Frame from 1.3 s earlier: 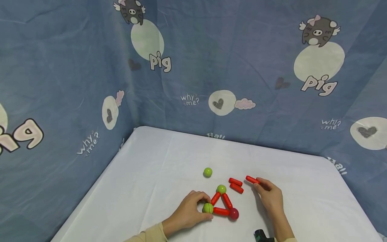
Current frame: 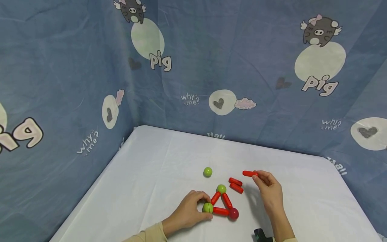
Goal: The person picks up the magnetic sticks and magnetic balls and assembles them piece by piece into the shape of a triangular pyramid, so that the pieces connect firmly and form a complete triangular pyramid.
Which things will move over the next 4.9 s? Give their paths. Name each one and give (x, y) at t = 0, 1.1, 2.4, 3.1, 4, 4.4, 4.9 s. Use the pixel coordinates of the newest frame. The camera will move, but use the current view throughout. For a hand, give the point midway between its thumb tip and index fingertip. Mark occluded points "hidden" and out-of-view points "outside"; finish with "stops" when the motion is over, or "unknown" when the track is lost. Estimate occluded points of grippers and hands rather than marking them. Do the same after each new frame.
red magnetic stick: (250, 173) (235, 177) (226, 183) stops
right hand: (248, 172) (232, 174) (220, 180) (218, 181) (238, 175) (246, 177) (245, 180)

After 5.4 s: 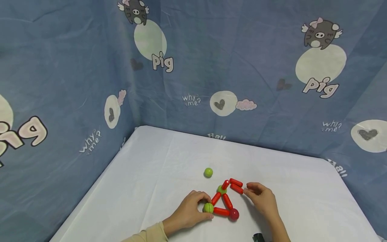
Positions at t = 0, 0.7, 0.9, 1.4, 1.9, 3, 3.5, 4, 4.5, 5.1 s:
red magnetic stick: (237, 189) (237, 189) (237, 188) (237, 188) (238, 186) (240, 183) (240, 181) (241, 181) (241, 183) (239, 188)
right hand: (239, 187) (235, 190) (234, 190) (234, 189) (234, 188) (237, 181) (239, 179) (239, 178) (238, 179) (235, 184)

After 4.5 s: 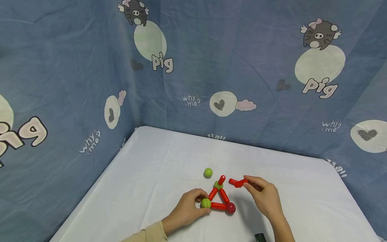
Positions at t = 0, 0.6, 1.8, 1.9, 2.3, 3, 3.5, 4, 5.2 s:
red magnetic stick: (241, 183) (239, 188) (236, 194) (236, 194) (235, 196) (233, 200) stops
right hand: (238, 179) (235, 185) (230, 190) (230, 190) (229, 192) (226, 196) (224, 197) (223, 196) (243, 184)

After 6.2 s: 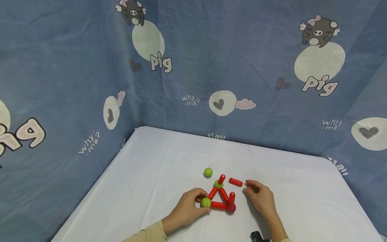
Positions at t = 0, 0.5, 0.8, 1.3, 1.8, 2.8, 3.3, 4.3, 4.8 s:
red magnetic stick: (236, 182) (236, 182) (236, 182) (236, 182) (236, 182) (241, 175) (241, 173) (235, 174) (230, 176)
right hand: (239, 185) (237, 185) (237, 184) (235, 183) (233, 182) (238, 174) (239, 170) (233, 171) (227, 174)

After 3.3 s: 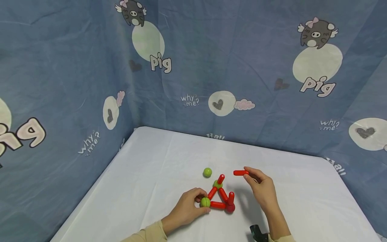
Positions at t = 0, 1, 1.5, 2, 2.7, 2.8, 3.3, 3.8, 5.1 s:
red magnetic stick: (241, 173) (235, 174) (229, 176) (227, 178) (220, 184) (219, 184) (215, 188) (213, 191) (209, 195)
right hand: (239, 170) (232, 171) (226, 174) (223, 176) (215, 180) (215, 181) (210, 185) (207, 188) (204, 192)

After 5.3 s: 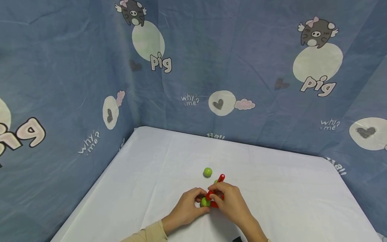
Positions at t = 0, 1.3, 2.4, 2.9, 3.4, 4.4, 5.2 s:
right hand: (204, 192) (216, 185) (222, 199) (221, 197) (220, 196) (223, 178) (215, 179)

